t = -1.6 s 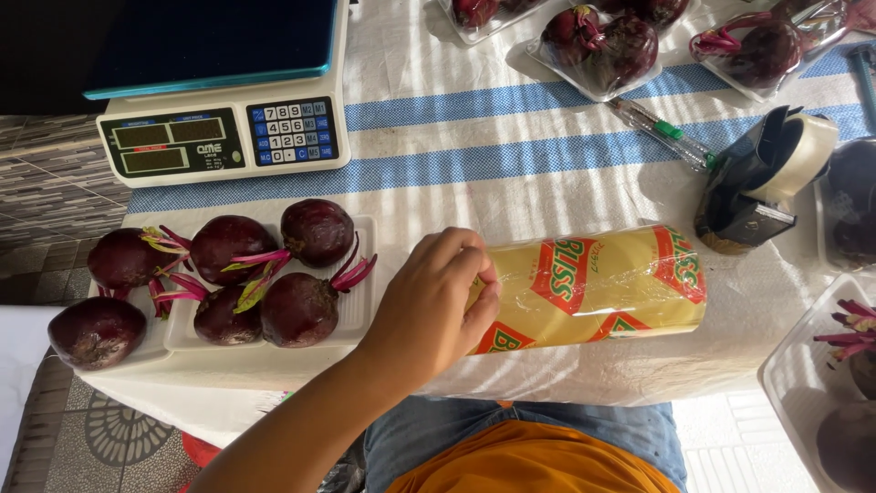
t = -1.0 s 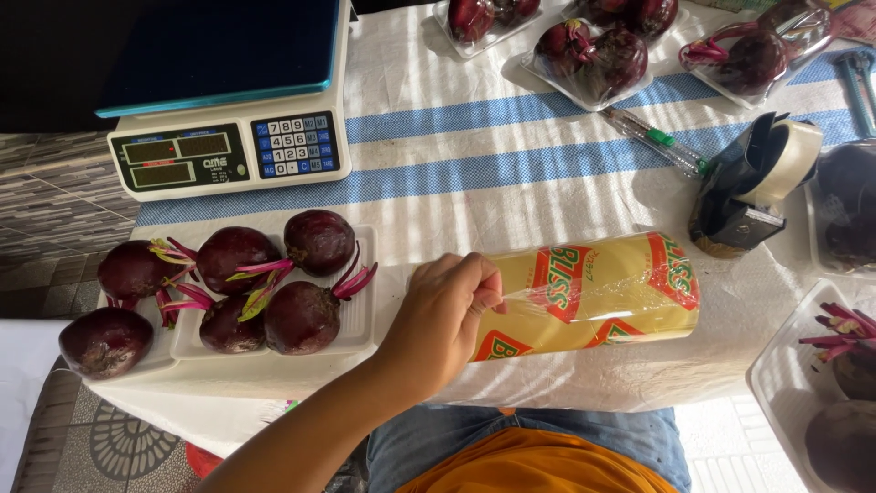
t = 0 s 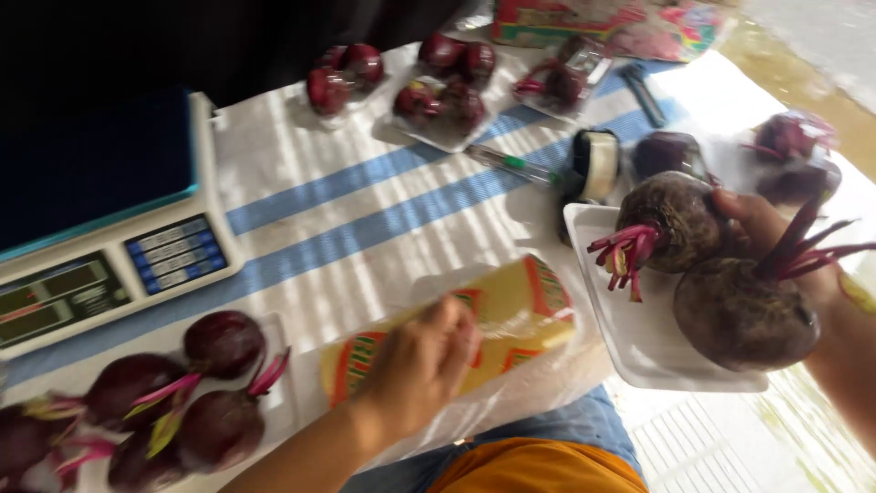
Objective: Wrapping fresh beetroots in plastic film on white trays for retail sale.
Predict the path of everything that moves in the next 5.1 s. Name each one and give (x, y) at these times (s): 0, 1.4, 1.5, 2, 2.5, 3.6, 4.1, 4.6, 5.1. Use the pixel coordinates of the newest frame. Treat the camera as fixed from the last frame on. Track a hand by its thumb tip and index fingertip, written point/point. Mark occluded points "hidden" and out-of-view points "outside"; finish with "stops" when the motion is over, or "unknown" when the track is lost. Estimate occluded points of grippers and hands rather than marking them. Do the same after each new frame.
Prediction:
yellow Bliss cling film roll: (449, 337) (334, 405) (330, 403) (345, 347) (323, 243) (444, 265) (431, 269) (435, 268) (447, 271)
white tray with two large beetroots: (691, 288) (391, 283) (390, 272) (562, 175) (588, 193) (466, 199) (452, 199) (462, 204) (468, 198)
left hand: (471, 332)/(465, 339) (391, 302)/(401, 305) (387, 295)/(391, 304) (293, 200)/(307, 218) (194, 145)/(216, 154) outside outside outside (611, 235)/(594, 227)
right hand: (735, 220)/(681, 205) (350, 269)/(322, 294) (355, 258)/(326, 285) (621, 101)/(561, 97) (562, 83)/(534, 99) (493, 133)/(514, 141) (445, 218)/(527, 143) (471, 226)/(529, 146) (523, 190)/(507, 141)

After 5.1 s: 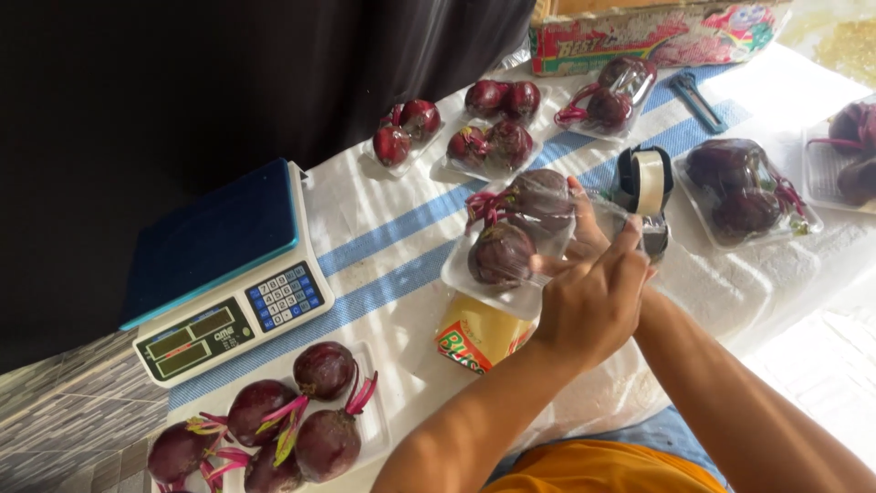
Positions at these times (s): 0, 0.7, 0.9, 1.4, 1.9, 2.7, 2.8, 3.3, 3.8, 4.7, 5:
yellow Bliss cling film roll: (504, 304) (474, 281) stops
white tray with two large beetroots: (517, 238) (463, 233) (481, 245) (481, 247) (488, 250) (482, 247) (478, 245) (484, 247) (473, 239) (502, 251) (502, 251)
left hand: (650, 263)/(636, 256) (516, 273)/(514, 278) (537, 287)/(533, 294) (532, 285)/(533, 295) (530, 286)/(534, 297) (521, 279)/(519, 299) (517, 273)/(509, 303) (500, 324)/(511, 293) (489, 318)/(504, 277) (506, 338)/(508, 306) (511, 339)/(508, 310)
right hand: (565, 228)/(548, 185) (544, 275)/(523, 219) (566, 241)/(553, 244) (536, 228)/(549, 242) (654, 180)/(649, 195) (551, 270)/(529, 250) (541, 264)/(523, 236) (538, 247)/(550, 227) (565, 265)/(563, 275) (546, 279)/(539, 287) (546, 281)/(531, 301)

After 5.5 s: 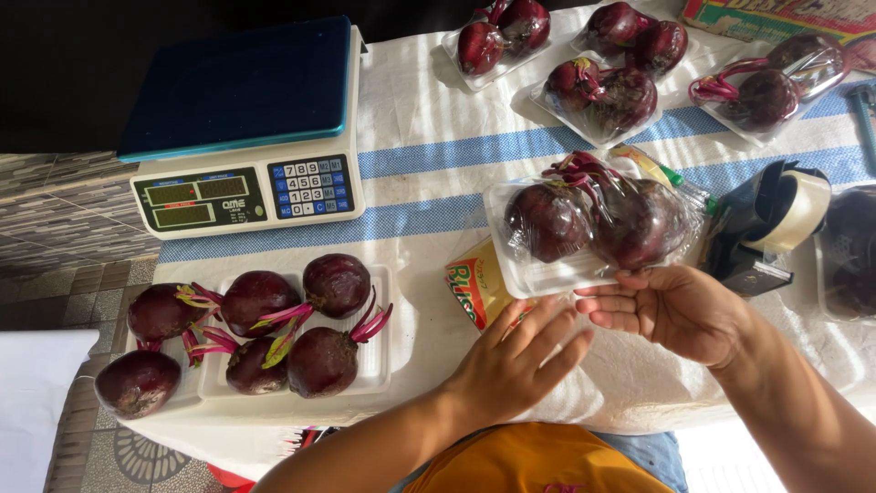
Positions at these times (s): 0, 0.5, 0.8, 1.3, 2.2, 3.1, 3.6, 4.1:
white tray with two large beetroots: (591, 227) (588, 226) (589, 224) (585, 221) (598, 239) (585, 248) (534, 295) (536, 294)
left hand: (568, 355)/(587, 331) (513, 244)/(515, 260) (498, 279)/(493, 284) (461, 310)/(464, 310) (508, 301)/(482, 297) (528, 295)/(520, 299) (470, 354)/(479, 348) (480, 335)/(518, 337)
right hand: (621, 280)/(611, 284) (620, 282)/(594, 287) (621, 282)/(594, 288) (616, 274)/(587, 281) (631, 296)/(599, 302) (610, 309)/(575, 309) (574, 352)/(545, 362) (615, 343)/(600, 342)

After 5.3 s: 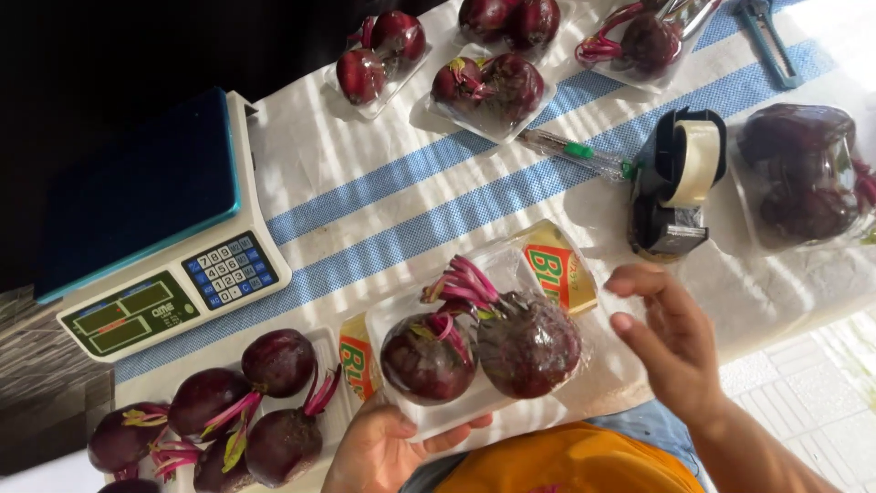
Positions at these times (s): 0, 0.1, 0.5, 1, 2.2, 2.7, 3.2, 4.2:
white tray with two large beetroots: (476, 345) (476, 337) (479, 328) (485, 316) (478, 314) (487, 317) (493, 343) (504, 358)
left hand: (417, 426)/(452, 368) (419, 420)/(454, 362) (422, 412)/(462, 362) (407, 392)/(448, 345) (403, 376)/(440, 336) (405, 385)/(441, 336) (429, 418)/(465, 371) (440, 434)/(468, 378)
right hand: (613, 313)/(608, 290) (625, 329)/(593, 330) (567, 368)/(570, 344) (611, 330)/(615, 330) (586, 388)/(571, 389) (568, 329)/(560, 336) (571, 365)/(560, 340) (586, 402)/(541, 336)

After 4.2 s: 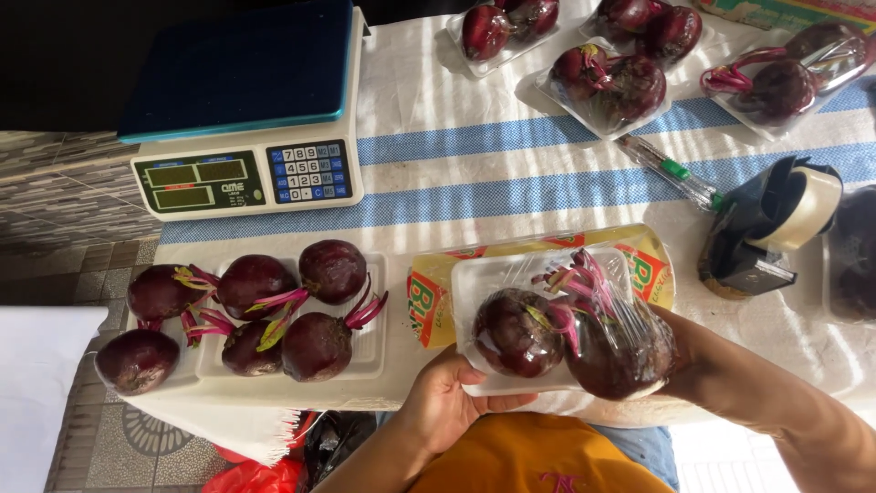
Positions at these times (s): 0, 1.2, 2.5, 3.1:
white tray with two large beetroots: (564, 326) (522, 213) (524, 203) (486, 194)
left hand: (482, 375)/(516, 337) (440, 268)/(452, 234) (362, 274)/(474, 193) (462, 243)/(467, 197)
right hand: (641, 385)/(605, 318) (597, 266)/(579, 193) (586, 230)/(561, 206) (601, 197)/(562, 148)

